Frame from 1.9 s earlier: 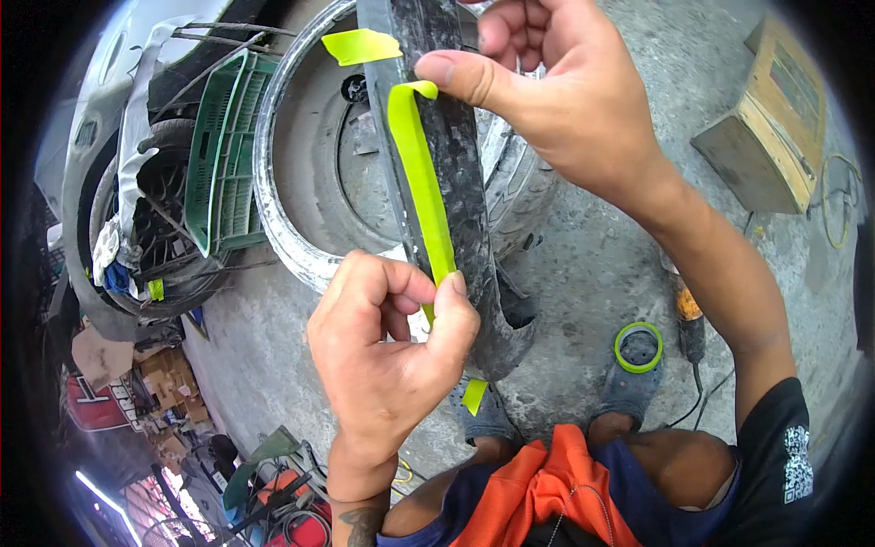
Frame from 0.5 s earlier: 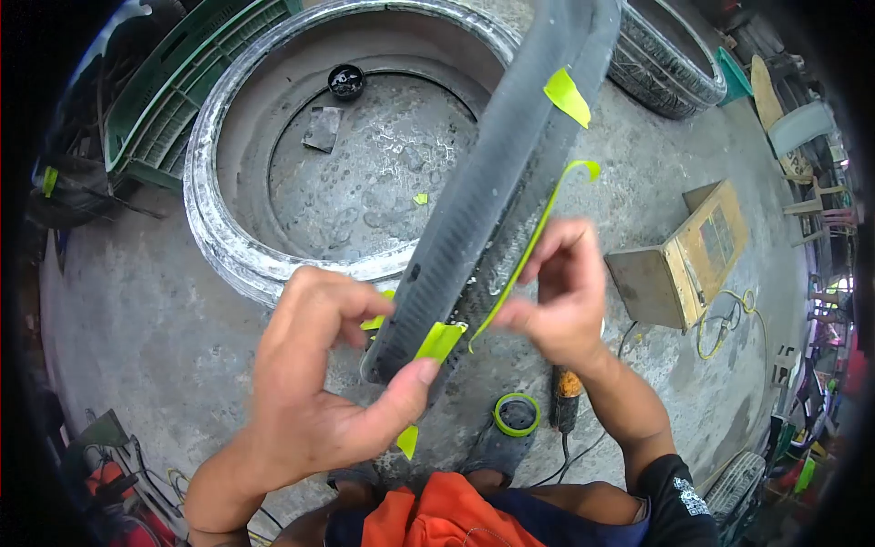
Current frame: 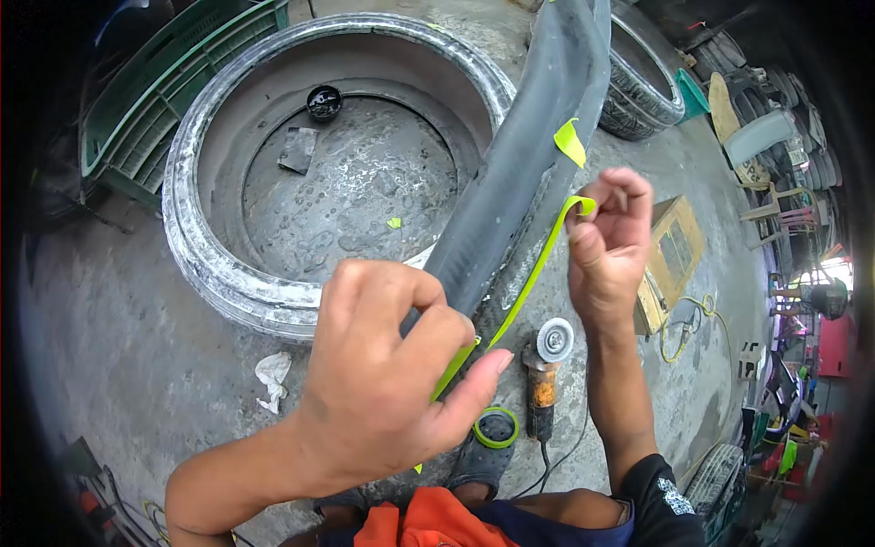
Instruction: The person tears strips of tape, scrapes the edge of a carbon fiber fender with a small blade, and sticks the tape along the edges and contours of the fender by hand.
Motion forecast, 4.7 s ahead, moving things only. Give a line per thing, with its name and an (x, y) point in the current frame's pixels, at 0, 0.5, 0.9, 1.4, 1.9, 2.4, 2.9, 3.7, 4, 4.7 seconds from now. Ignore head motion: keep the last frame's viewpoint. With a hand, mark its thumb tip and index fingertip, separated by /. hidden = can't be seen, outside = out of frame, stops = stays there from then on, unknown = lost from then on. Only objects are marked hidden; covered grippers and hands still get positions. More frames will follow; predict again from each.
long neon green tape strip: (536, 271) (540, 253) (534, 258) (583, 305) (569, 280) (531, 278) (532, 280) (569, 274) (581, 263) (538, 251)
left hand: (470, 362)/(458, 333) (477, 346)/(470, 344) (471, 343)/(465, 340) (509, 377)/(515, 370) (472, 357)/(460, 355) (462, 341)/(444, 342) (465, 339)/(446, 344) (474, 357)/(445, 373) (476, 374)/(462, 374) (471, 395)/(483, 341)
right hand: (561, 232)/(602, 172) (544, 202)/(558, 176) (546, 193)/(557, 177) (611, 234)/(619, 213) (589, 229)/(605, 164) (560, 205)/(602, 132) (555, 204)/(602, 133) (581, 198)/(635, 155) (610, 220)/(629, 174) (545, 292)/(552, 223)

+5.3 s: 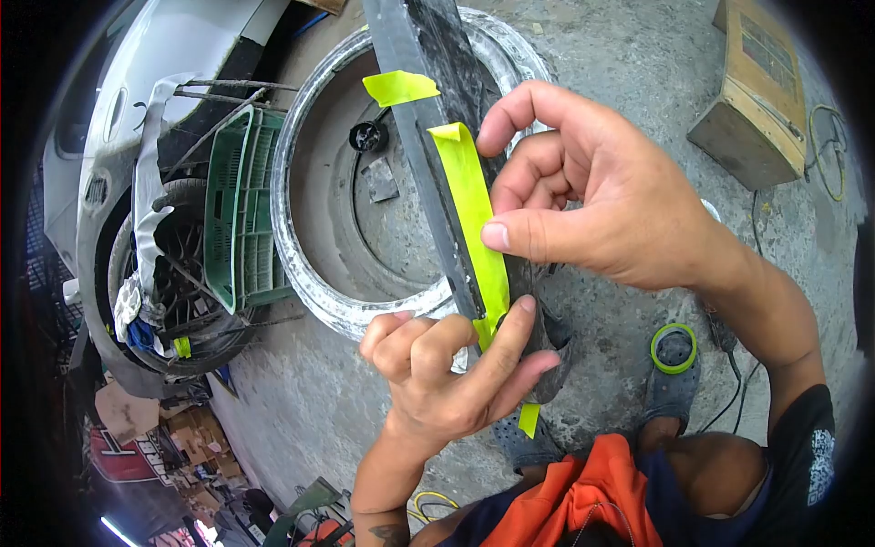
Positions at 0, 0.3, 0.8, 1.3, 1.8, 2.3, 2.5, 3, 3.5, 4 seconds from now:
left hand: (540, 363)/(523, 315) (538, 362)/(524, 316) (548, 353)/(517, 298) (539, 386)/(512, 343) (511, 338)/(406, 246) (528, 332)/(440, 243) (521, 321)/(436, 241) (515, 306)/(438, 240) stops
right hand: (493, 238)/(487, 153) (491, 240)/(486, 150) (504, 243)/(499, 159) (508, 339)/(506, 192) (512, 320)/(535, 180) (512, 236)/(547, 153) (505, 301)/(534, 178) (470, 161)/(454, 101) (446, 147)/(449, 117) (445, 133)/(442, 111)

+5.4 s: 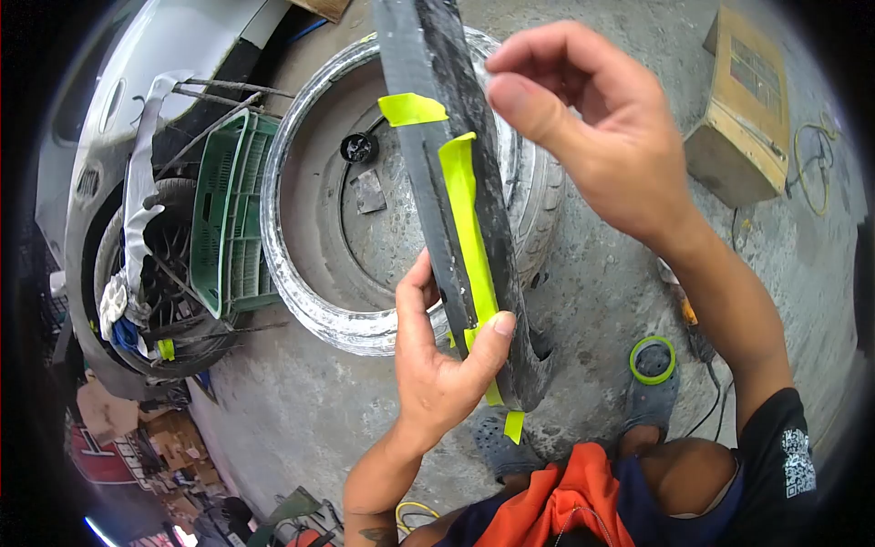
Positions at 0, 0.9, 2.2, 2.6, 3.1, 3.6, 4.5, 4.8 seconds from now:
long neon green tape strip: (468, 230) (481, 238) (480, 247) (477, 245) (472, 249) (468, 250) (439, 251) (437, 253)
left hand: (504, 318)/(428, 257) (508, 319)/(433, 255) (495, 358)/(487, 365) (486, 337)/(480, 347) (484, 341)/(473, 350) (487, 332)/(477, 351) stops
right hand: (483, 110)/(488, 64) (454, 161)/(450, 151) (476, 163)/(452, 129) (458, 169)/(465, 77) (487, 170)/(456, 146) (462, 184)/(462, 139) (516, 257)/(488, 309) (512, 176)/(465, 182)

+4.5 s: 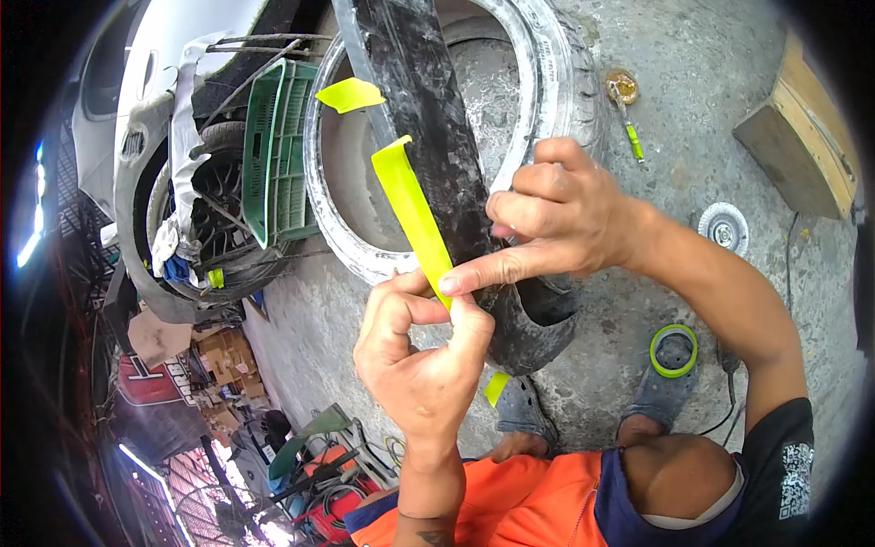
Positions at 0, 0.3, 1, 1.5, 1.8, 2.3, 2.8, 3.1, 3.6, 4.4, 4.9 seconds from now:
long neon green tape strip: (416, 219) (418, 218) (418, 219) (423, 214) (425, 214) (443, 202) (445, 197) (450, 192) (464, 183) (439, 161) (435, 203)
left hand: (464, 299)/(441, 319) (462, 300)/(441, 319) (459, 300)/(439, 318) (462, 304)/(443, 318) (460, 304)/(444, 317) (463, 305)/(446, 311) (463, 307)/(451, 306) (462, 305)/(452, 302) (464, 308)/(452, 305) (433, 198)/(378, 179) (472, 273)/(409, 229)
right hand: (505, 226)/(452, 282) (498, 142)/(423, 157) (478, 146)/(405, 198) (449, 135)/(384, 108) (405, 155)/(390, 131) (397, 155)/(389, 133) (379, 163)/(388, 140) (373, 160)/(385, 136) (378, 160)/(387, 138) (390, 161)/(391, 134) (392, 164)/(391, 133)

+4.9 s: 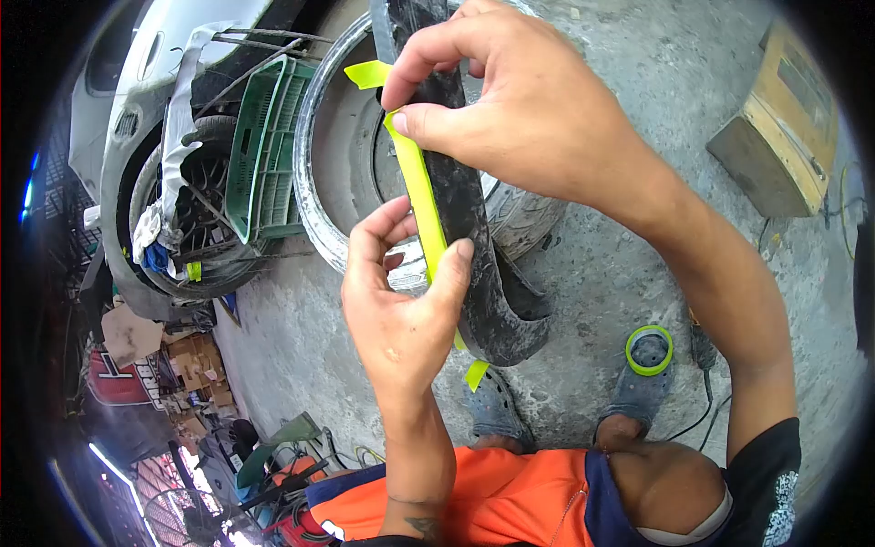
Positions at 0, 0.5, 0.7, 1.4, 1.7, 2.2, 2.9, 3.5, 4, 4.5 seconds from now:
long neon green tape strip: (422, 198) (414, 174) (418, 189) (415, 190) (410, 189) (416, 202) (411, 190) stops
roll of neon green tape: (649, 350) (649, 350) (649, 350) (649, 350) (649, 350) (649, 350) (641, 345) (633, 344) (638, 317) (639, 319)
left hand: (465, 245)/(406, 206) (439, 187)/(386, 157) (450, 215)/(399, 176) (455, 262)/(383, 211) (453, 230)/(398, 202) (465, 256)/(399, 215) (565, 430)/(575, 395) (608, 342)/(606, 338) (598, 348)/(591, 343) (583, 376)/(576, 375)
right hand: (423, 115)/(420, 97) (442, 111)/(426, 95) (444, 116)/(427, 97) (437, 109)/(417, 85) (478, 120)/(467, 64) (436, 181)/(472, 86) (636, 368)/(636, 347) (628, 361)/(632, 346) (638, 335)/(631, 330) (651, 306)/(649, 309)

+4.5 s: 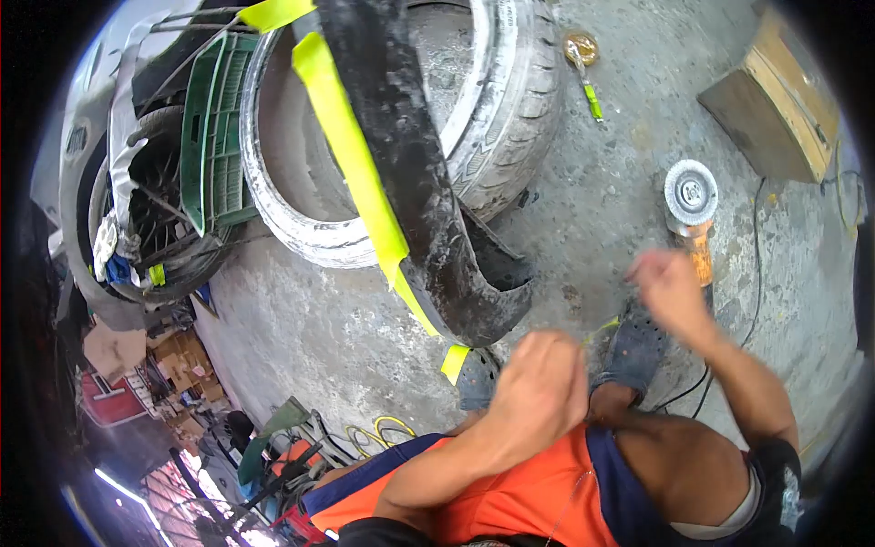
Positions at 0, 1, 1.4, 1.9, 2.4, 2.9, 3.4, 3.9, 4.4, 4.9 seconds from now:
short neon green tape strip: (602, 330) (509, 97) (397, 158) (394, 162) (388, 162) (387, 167) (385, 164) (376, 132) (381, 148) (379, 143)
left hand: (578, 357)/(571, 358) (409, 379)/(403, 370) (379, 211)/(299, 162) (406, 198)/(334, 152) (393, 189)/(339, 152) (393, 191)/(330, 153) (395, 194)/(329, 156) (402, 207)/(333, 164) (416, 224)/(330, 174) (371, 278)/(326, 167)
right hand: (646, 269)/(643, 272) (475, 18)/outside (391, 133)/(374, 97) (388, 128)/(372, 95) (382, 127)/(368, 97) (390, 124)/(375, 96) (379, 131)/(382, 70) (382, 156)/outside (365, 143)/outside (408, 209)/(445, 67)

